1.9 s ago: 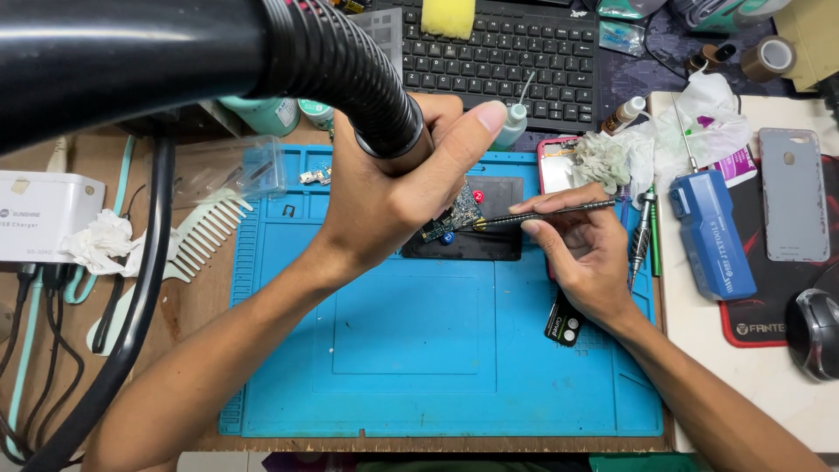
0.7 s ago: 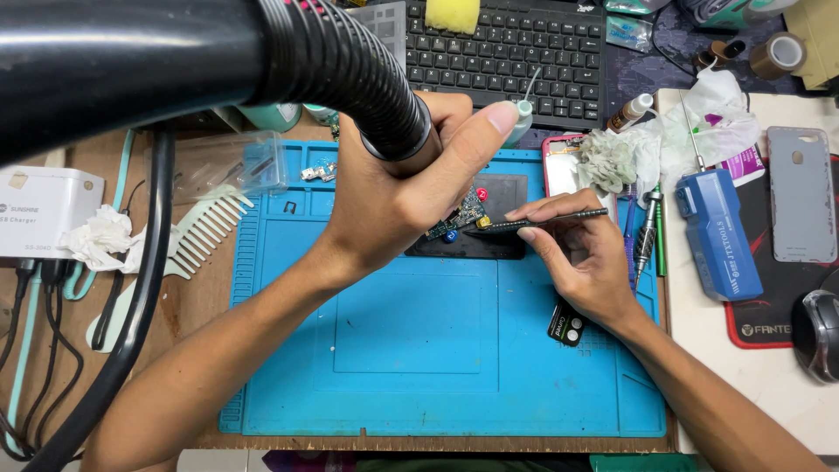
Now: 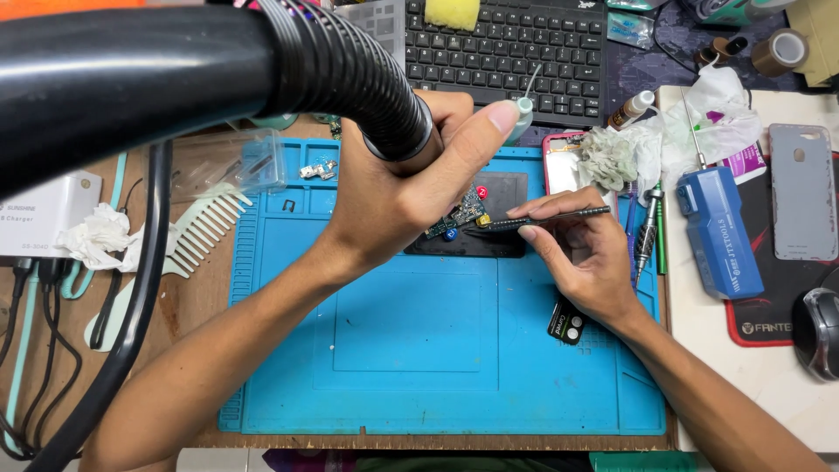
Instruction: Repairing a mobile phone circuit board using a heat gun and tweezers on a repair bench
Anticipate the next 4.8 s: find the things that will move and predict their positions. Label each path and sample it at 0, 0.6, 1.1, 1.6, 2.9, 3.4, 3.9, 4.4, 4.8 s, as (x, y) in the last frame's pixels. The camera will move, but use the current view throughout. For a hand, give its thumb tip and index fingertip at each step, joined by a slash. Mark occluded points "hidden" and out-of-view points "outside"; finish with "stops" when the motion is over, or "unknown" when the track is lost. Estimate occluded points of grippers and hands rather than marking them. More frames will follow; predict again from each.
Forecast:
left hand: (510, 111)/(413, 172) (511, 111)/(425, 189) (510, 107)/(423, 187) (507, 107)/(425, 191) (502, 99)/(421, 183) (507, 104)/(425, 187) (503, 106)/(427, 188) (509, 106)/(423, 185) (509, 107)/(429, 191)

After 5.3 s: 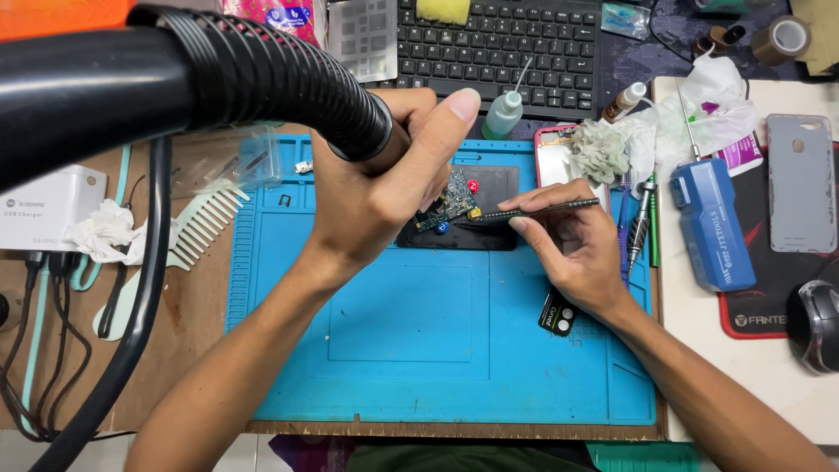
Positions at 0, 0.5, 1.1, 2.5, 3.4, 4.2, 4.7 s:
dark metal tweezers: (526, 211) (526, 211) (527, 210) (528, 211) (531, 211) (522, 169) (517, 173)
left hand: (470, 102)/(405, 189) (471, 103)/(403, 185) (471, 98)/(408, 184) (469, 94)/(404, 181) (468, 91)/(408, 181) (469, 84)/(397, 171) (473, 88)/(392, 169)
right hand: (516, 219)/(527, 208) (516, 218)/(527, 207) (517, 218)/(527, 208) (516, 220)/(530, 210) (520, 219)/(533, 209) (512, 178)/(525, 165) (507, 181)/(522, 167)

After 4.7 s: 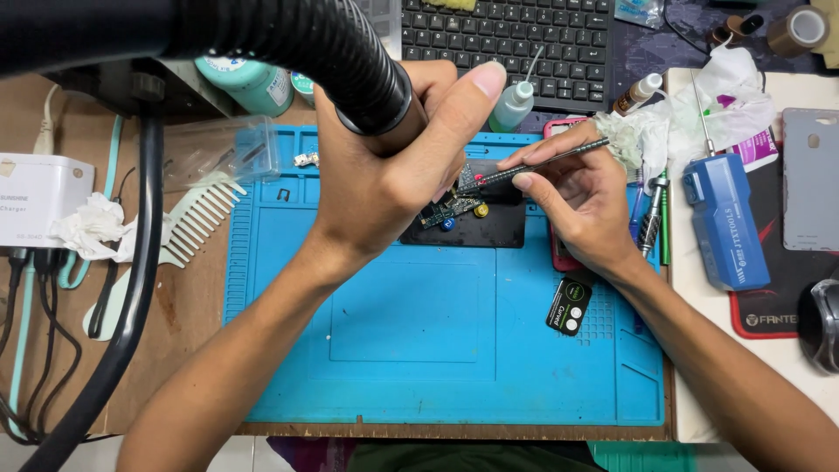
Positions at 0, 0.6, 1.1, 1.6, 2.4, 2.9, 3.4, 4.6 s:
left hand: (497, 72)/(404, 162) (503, 76)/(419, 171) (498, 71)/(409, 162) (495, 68)/(411, 164) (494, 65)/(409, 159) (502, 72)/(413, 167) (494, 67)/(407, 161) (493, 62)/(407, 158)

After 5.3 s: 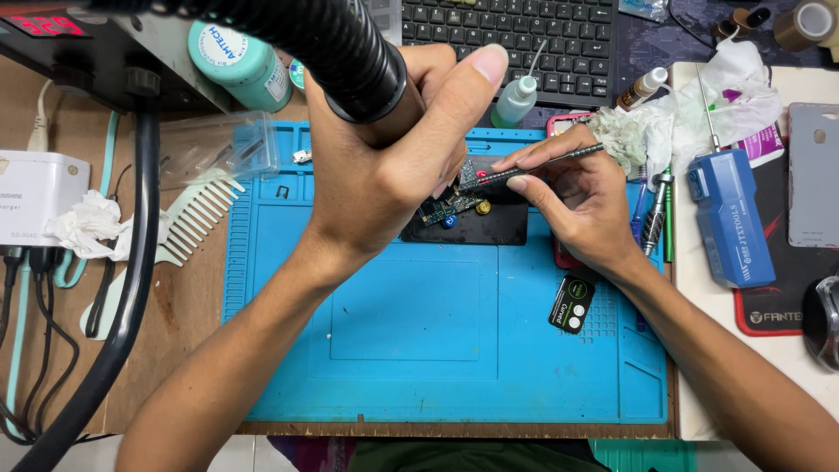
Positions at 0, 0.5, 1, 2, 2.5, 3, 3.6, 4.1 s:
black heat gun with hose: (385, 119) (387, 121) (400, 126) stops
left hand: (493, 56)/(405, 150) (496, 60)/(414, 156) (505, 69)/(420, 164) (506, 68)/(415, 164) (502, 67)/(411, 160) stops
right hand: (515, 178)/(528, 167) (521, 172)/(534, 161) (526, 167)/(542, 154) (524, 167)/(542, 153) (519, 175)/(530, 163) stops

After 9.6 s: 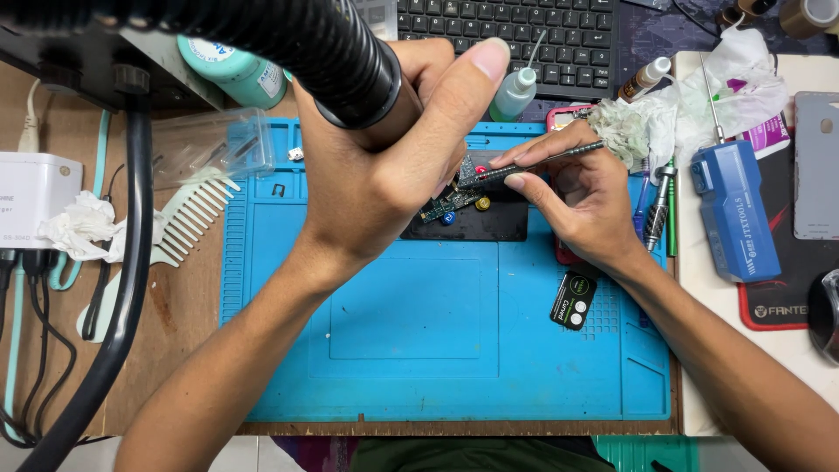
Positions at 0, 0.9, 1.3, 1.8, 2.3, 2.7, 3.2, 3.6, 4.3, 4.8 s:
black heat gun with hose: (380, 123) (392, 124) (393, 123) (178, 118) (69, 176) (62, 181) (56, 184) (57, 183) (125, 167) (373, 126)
dark metal tweezers: (527, 165) (537, 158) (535, 157) (510, 167) (396, 179) (378, 178) (375, 176) (373, 175) (520, 149) (542, 158)
left hand: (496, 52)/(416, 161) (505, 62)/(405, 156) (503, 59)/(401, 151) (283, 35)/(270, 168) (109, 81)/(139, 194) (103, 91)/(132, 205) (94, 93)/(126, 207) (97, 92)/(128, 209) (192, 84)/(199, 204) (493, 68)/(397, 173)
right hand: (513, 176)/(526, 163) (523, 165)/(537, 152) (521, 163)/(535, 153) (502, 179)/(513, 161) (380, 192)/(387, 180) (364, 189)/(372, 180) (361, 188)/(368, 177) (362, 188)/(368, 178) (516, 154)/(532, 139) (530, 163)/(548, 152)

